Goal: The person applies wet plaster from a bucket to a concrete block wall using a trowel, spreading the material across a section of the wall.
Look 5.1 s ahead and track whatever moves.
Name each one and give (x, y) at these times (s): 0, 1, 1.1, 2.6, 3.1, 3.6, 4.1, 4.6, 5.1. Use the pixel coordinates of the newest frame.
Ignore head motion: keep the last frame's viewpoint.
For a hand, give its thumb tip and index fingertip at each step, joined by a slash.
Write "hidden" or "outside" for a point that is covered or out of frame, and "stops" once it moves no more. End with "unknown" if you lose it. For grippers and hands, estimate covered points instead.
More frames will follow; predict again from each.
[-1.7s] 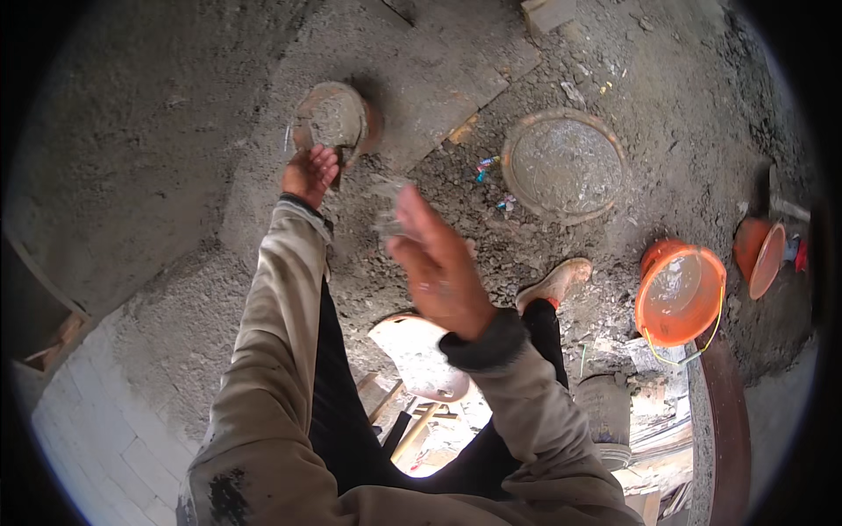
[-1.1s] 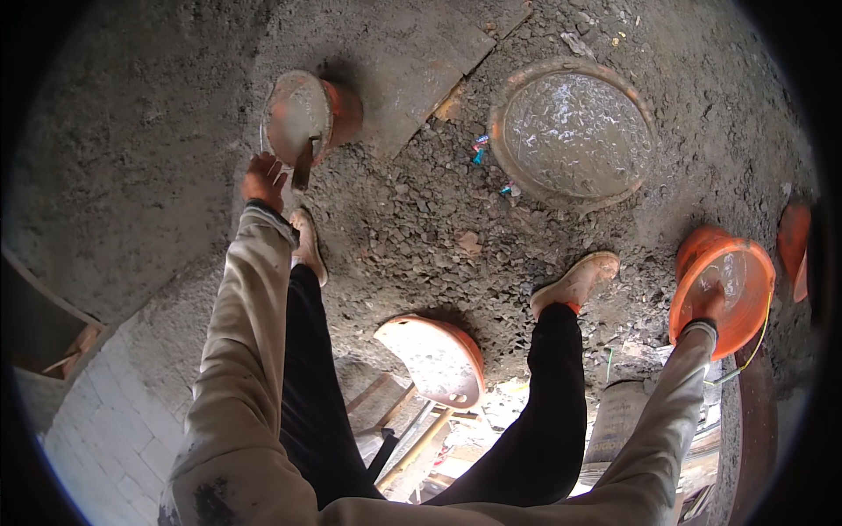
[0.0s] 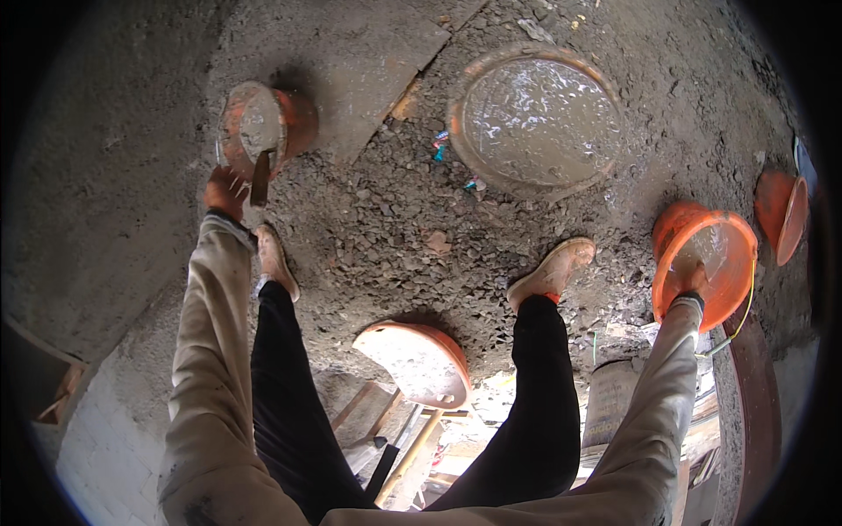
plaster-coated orange bucket: (264, 128) (265, 136) (272, 130) (312, 103) (297, 119) (298, 110) (287, 119) stops
wooden-handled trowel: (266, 155) (295, 154) (305, 146) (269, 128) (296, 152) (291, 135) (296, 109) (253, 150) (270, 99)
left hand: (217, 166)/(229, 166) (221, 171)/(230, 160) (223, 169)/(231, 159) (256, 102)/(264, 95) (255, 124)/(262, 114) (256, 124)/(264, 112) (247, 127)/(256, 113) stops
right hand: (696, 260)/(689, 254) (294, 185)/(308, 153) (300, 172)/(313, 142) (269, 145)/(270, 129) (298, 188)/(304, 174) (290, 163)/(297, 138) (298, 139)/(308, 129) (250, 147)/(248, 149) (278, 146)/(287, 125)

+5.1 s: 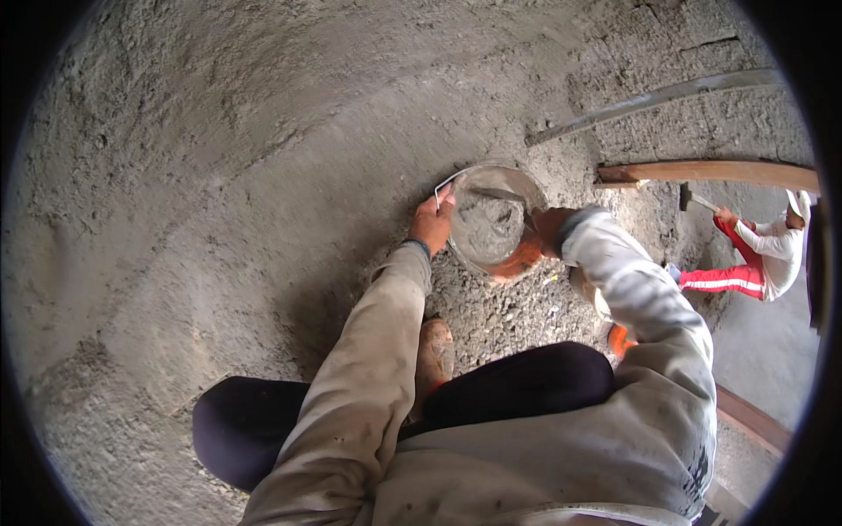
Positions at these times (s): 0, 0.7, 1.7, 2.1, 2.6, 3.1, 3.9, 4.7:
plaster-coated orange bucket: (496, 221) (504, 218) (483, 222) (474, 228) (356, 289) (305, 336) (368, 411) (349, 420)
wooden-handled trowel: (516, 201) (526, 239) (514, 241) (512, 217) (453, 238) (349, 295) (310, 308) (218, 260)
left hand: (451, 202)/(449, 192) (457, 197)/(447, 195) (478, 253)/(461, 239) (448, 265)/(437, 255) (367, 377)/(326, 343) (359, 403)/(339, 398) (416, 440)/(403, 439) (392, 451)/(384, 452)
right hand: (541, 255)/(539, 239) (540, 275)/(532, 264) (539, 263)/(526, 248) (551, 258)/(542, 237) (506, 279)/(472, 235) (431, 298)/(396, 263) (350, 283)/(324, 276) (220, 234)/(220, 225)

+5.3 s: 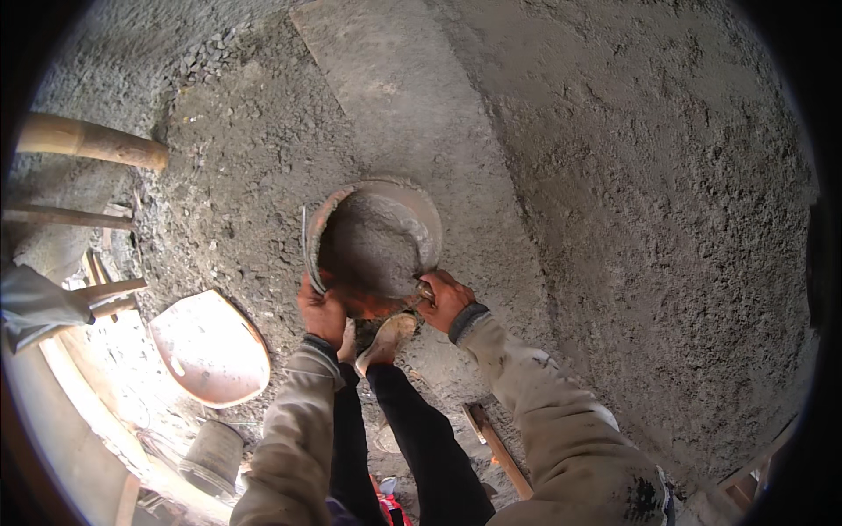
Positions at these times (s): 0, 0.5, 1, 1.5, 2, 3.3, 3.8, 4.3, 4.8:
plaster-coated orange bucket: (375, 245) (318, 247) (368, 263) (334, 262) (345, 281) (411, 312) (379, 328) (478, 392) (359, 279)
wooden-handled trowel: (407, 277) (447, 186) (414, 254) (414, 265) (434, 274) (433, 335) (614, 290) (505, 344) (566, 273)
left hand: (338, 291)/(334, 268) (290, 289)/(289, 277) (330, 304)/(328, 285) (306, 303)/(305, 290) (320, 322)/(315, 301) (351, 360)/(349, 334) (334, 375)/(326, 341) (422, 441)/(406, 390) (298, 359)/(279, 317)
right hand: (426, 299)/(427, 278) (470, 189)/(469, 182) (437, 290)/(430, 269) (458, 282)/(456, 268) (472, 311)/(467, 289) (459, 376)/(465, 344) (658, 320)/(655, 308) (524, 391)/(528, 362) (651, 294)/(641, 261)

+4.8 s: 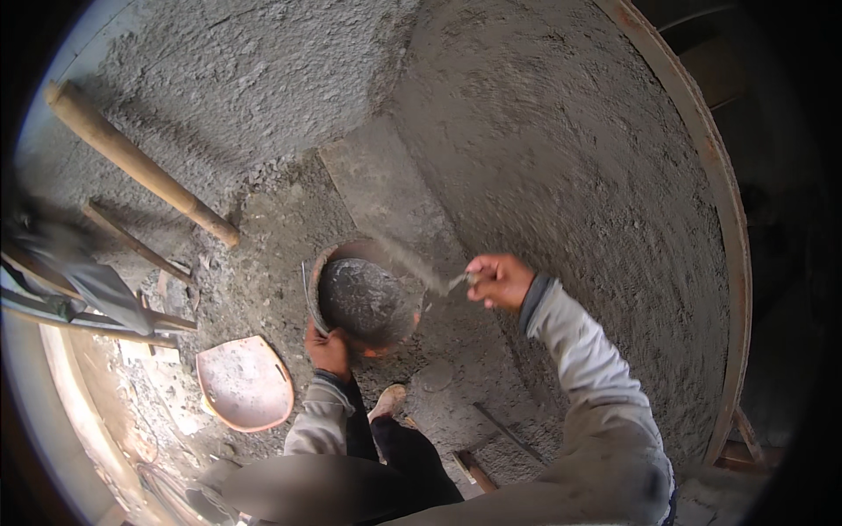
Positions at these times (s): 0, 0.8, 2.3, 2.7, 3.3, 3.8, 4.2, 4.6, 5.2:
plaster-coated orange bucket: (366, 296) (347, 207) (278, 201) (314, 174) (304, 212) (367, 232) (378, 270) (366, 278) (414, 246)
wooden-handled trowel: (434, 279) (362, 235) (457, 36) (366, 194) (378, 98) (413, 225) (394, 306) (535, 117) (466, 251)
left hand: (336, 332)/(331, 310) (315, 247)/(312, 224) (256, 236)/(252, 217) (290, 222)/(279, 179) (270, 251)/(265, 229) (333, 274)/(324, 233) (333, 315)/(328, 296) (321, 325)/(315, 301) (382, 304)/(372, 247)
right hand: (475, 282)/(471, 272) (403, 259)/(401, 240) (462, 70)/(468, 66) (386, 219)/(386, 209) (425, 97)/(423, 97) (438, 264)/(434, 246) (439, 327)/(433, 307) (544, 151)/(545, 154) (490, 297)/(488, 279)

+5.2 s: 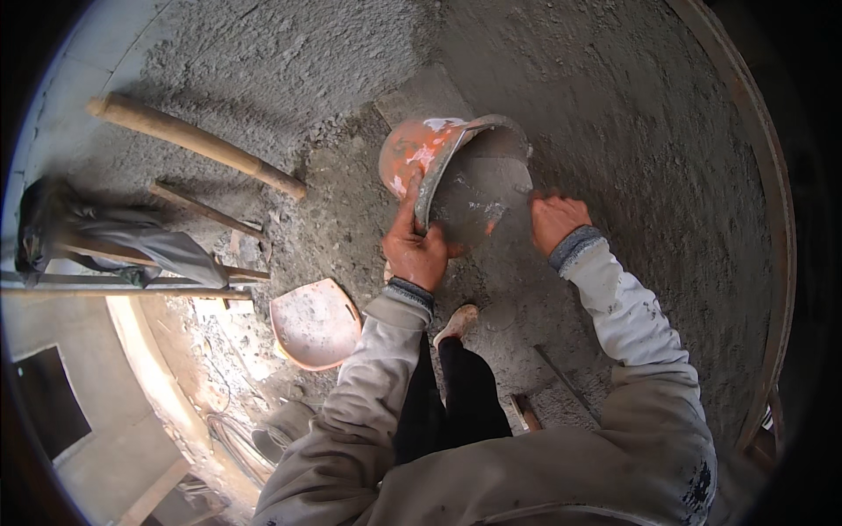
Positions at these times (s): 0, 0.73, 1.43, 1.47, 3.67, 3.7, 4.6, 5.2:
plaster-coated orange bucket: (454, 178) (395, 191) (396, 151) (409, 152) (495, 279) (494, 281) (503, 310) (614, 356)
wooden-handled trowel: (510, 184) (413, 184) (449, 171) (446, 174) (495, 294) (495, 296) (563, 276) (566, 322)
left hand: (429, 231)/(416, 181) (368, 234)/(358, 217) (360, 184)/(355, 158) (368, 185)/(364, 158) (462, 316)/(460, 315) (457, 312)/(454, 311) (461, 317)/(462, 303) (534, 401)/(531, 403)
right hand: (534, 228)/(532, 211) (465, 199)/(462, 175) (502, 201)/(498, 185) (497, 200)/(495, 185) (507, 316)/(509, 298) (506, 318)/(508, 299) (570, 339)/(574, 320) (570, 350)/(568, 325)

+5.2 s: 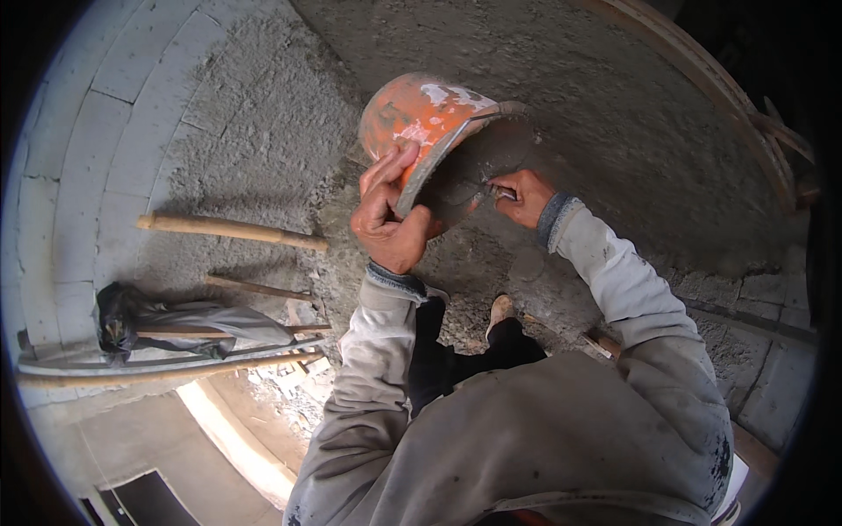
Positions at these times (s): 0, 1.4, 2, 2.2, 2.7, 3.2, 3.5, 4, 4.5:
plaster-coated orange bucket: (441, 147) (474, 181) (460, 122) (411, 89) (317, 11) outside (351, 34) (266, 90) (309, 84)
wooden-handled trowel: (484, 185) (482, 216) (480, 153) (431, 137) (398, 30) (320, 44) (335, 50) (471, 149) (370, 95)
left hand: (417, 203)/(412, 202) (416, 197)/(403, 202) (387, 136)/(384, 140) (346, 111)/(343, 113) (279, 39)/(272, 42) (274, 13)/(263, 17) (304, 39)/(294, 40) (242, 78)/(240, 77) (286, 73)/(286, 76)
right hand: (502, 202)/(493, 189) (535, 258)/(519, 229) (517, 207)/(511, 166) (469, 175)/(466, 139) (377, 84)/(393, 67) (339, 60)/(328, 59) (340, 85)/(337, 72) (437, 95)/(460, 121) (336, 132)/(362, 115)

